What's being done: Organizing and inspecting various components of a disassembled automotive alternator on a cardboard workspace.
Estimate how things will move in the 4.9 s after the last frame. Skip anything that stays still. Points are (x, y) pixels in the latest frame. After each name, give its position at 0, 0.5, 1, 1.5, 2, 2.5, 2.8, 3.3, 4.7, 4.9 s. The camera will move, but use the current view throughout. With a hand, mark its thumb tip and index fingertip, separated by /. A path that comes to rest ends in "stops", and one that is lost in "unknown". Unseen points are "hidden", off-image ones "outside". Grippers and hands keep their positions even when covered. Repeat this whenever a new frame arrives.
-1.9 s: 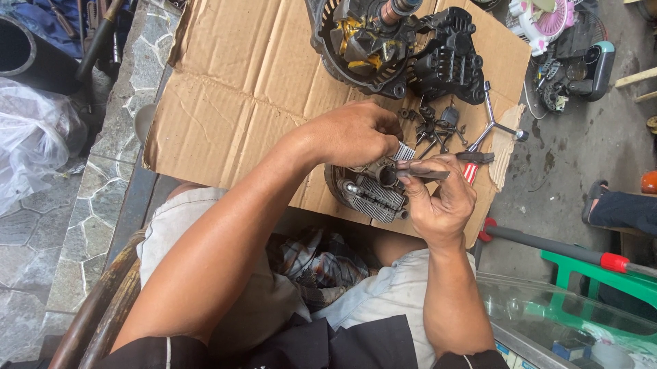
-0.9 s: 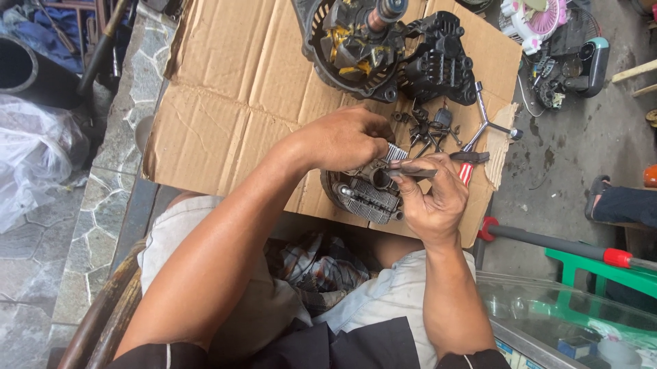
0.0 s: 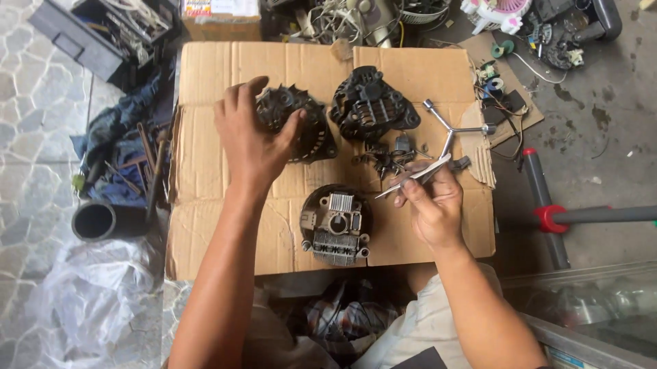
metal tweezers: (415, 176) (419, 174) (419, 173) (417, 173) (429, 179) (372, 213) (370, 215) (367, 214) (428, 182) (436, 179)
small black ring: hidden hidden hidden hidden (308, 164) (326, 203) (336, 223) hidden (302, 193) (302, 192)
left hand: (301, 117)/(265, 82) (298, 112)/(272, 87) (295, 111)/(274, 89) (297, 107)/(274, 87) (326, 174)/(308, 151) (352, 238)/(345, 209) (321, 220)/(318, 214) (327, 225)/(322, 226) (291, 193)/(290, 196) (290, 193)/(290, 197)
right hand: (407, 180)/(410, 168) (411, 178)/(415, 166) (411, 177)/(414, 166) (410, 178)/(412, 166) (417, 178)/(417, 172) (358, 223)/(360, 217) (354, 221)/(355, 220) (348, 219)/(351, 217) (401, 177)/(403, 182) (410, 173)/(412, 179)

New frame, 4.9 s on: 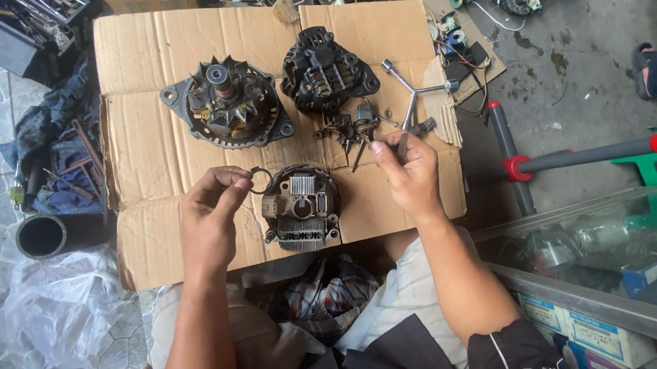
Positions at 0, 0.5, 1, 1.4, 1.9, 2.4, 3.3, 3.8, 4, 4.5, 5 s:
metal tweezers: (401, 147) (397, 147) (394, 150) (383, 156) (340, 196) stops
small black ring: (259, 180) (300, 208) stops
left hand: (245, 183)/(246, 187) (290, 210)/(288, 212) (291, 209)/(287, 212) (294, 207)/(288, 209) (289, 206)/(279, 184) (291, 209)/(280, 186) (293, 202)/(279, 184) (292, 199)/(278, 184) (292, 204)/(280, 183) (289, 204)/(277, 183) (289, 203)/(275, 178)
right hand: (374, 144)/(377, 150) (373, 145)/(375, 151) (368, 147)/(370, 152) (359, 155)/(360, 157) (318, 205)/(321, 197) (315, 201)/(321, 198) (314, 198)/(321, 197) (315, 198)/(320, 196) (319, 208)/(322, 197) stops

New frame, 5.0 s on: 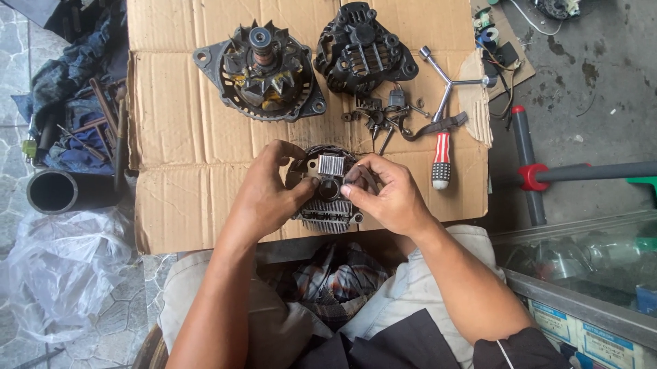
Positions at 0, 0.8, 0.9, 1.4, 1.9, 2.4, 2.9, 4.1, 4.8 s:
metal tweezers: (366, 179) (367, 177) (367, 177) (367, 174) (368, 176) (368, 177) (374, 171) (485, 101) (422, 92)
left hand: (315, 183)/(303, 156) (321, 181)/(310, 155) (323, 184)/(312, 156) (329, 182)/(312, 155) (325, 178)/(310, 154) (318, 184)/(307, 154) (318, 177)/(308, 149) (256, 145)/(262, 148) (259, 123)/(261, 127)
right hand: (344, 188)/(348, 180) (342, 181)/(348, 177) (342, 181)/(347, 178) (341, 181)/(348, 177) (343, 183)/(348, 178) (346, 184)/(349, 176) (353, 176)/(351, 174) (457, 102)/(462, 94) (398, 104)/(411, 103)

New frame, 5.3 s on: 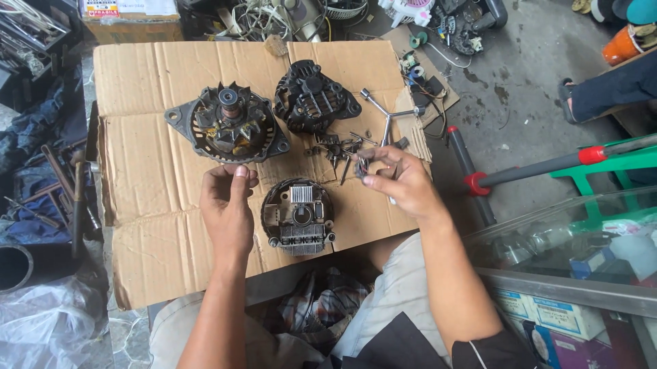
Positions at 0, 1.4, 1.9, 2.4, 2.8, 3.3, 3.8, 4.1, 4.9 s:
metal tweezers: (376, 164) (356, 196) (368, 157) (365, 180) stops
grey and orange wired connector plug: (362, 166) (336, 191) (318, 185) (317, 181) (304, 185) (315, 193) (372, 147) (389, 137) (417, 126)
left hand: (242, 168)/(240, 170) (330, 210)/(329, 180) (321, 198)/(312, 170) (311, 196)/(313, 170) (310, 201)/(302, 175) (321, 212)/(313, 181) (192, 172)/(194, 172) (163, 178)/(180, 183) (265, 242)/(217, 226)
right hand: (360, 182)/(361, 154) (337, 205)/(337, 177) (367, 168)/(364, 149) (332, 204)/(332, 153) (315, 188)/(319, 180) (325, 195)/(327, 187) (379, 144)/(386, 145) (398, 130)/(403, 132) (426, 119)/(430, 123)

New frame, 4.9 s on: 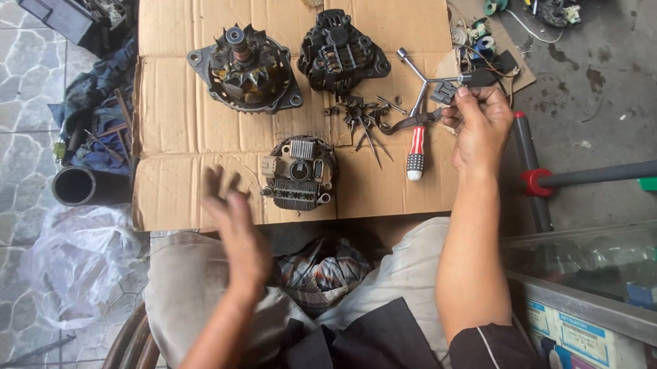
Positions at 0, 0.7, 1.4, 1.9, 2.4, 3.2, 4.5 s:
alternator stator with finned rectifier and regulator: (300, 172) (307, 174) (344, 185) (337, 184) (321, 172) (308, 161) (308, 162)
grey and orange wired connector plug: (443, 93) (351, 113) (365, 121) (366, 122) (368, 126) (362, 130) (370, 139)
left hand: (241, 188)/(209, 169) (329, 207)/(266, 169) (337, 227)/(318, 181) (337, 177)/(328, 169) (319, 150)/(316, 144) (302, 138)/(302, 137) (302, 137)/(301, 136)
right hand: (462, 88)/(466, 93) (361, 115)/(362, 121) (377, 119)/(375, 123) (378, 119)/(376, 120) (383, 116)/(378, 114) (376, 122)/(372, 118) (379, 132)/(379, 128)

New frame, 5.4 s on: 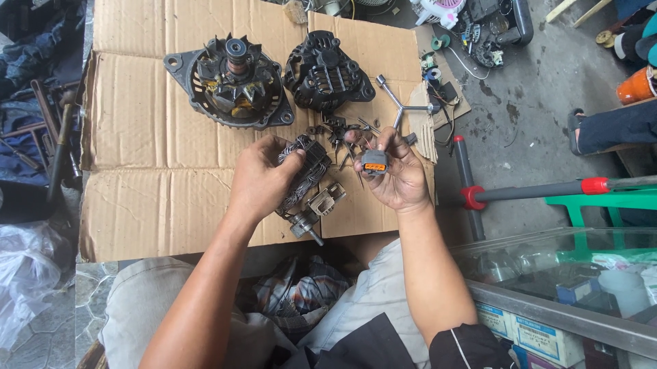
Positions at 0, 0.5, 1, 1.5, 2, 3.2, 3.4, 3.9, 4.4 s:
grey and orange wired connector plug: (374, 162) (376, 162) (398, 179) (382, 191) (367, 180) (368, 173) (345, 180) (343, 178) (339, 180)
left hand: (302, 157)/(297, 155) (301, 157)/(297, 154) (304, 146)/(296, 147) stops
right hand: (384, 158)/(382, 152) (385, 159)/(383, 153) (413, 171)/(403, 161) (394, 189)/(376, 168) (382, 187)/(401, 158) (379, 179)/(407, 151) (349, 193)/(379, 165) (347, 189)/(373, 159) (347, 190)/(365, 160)

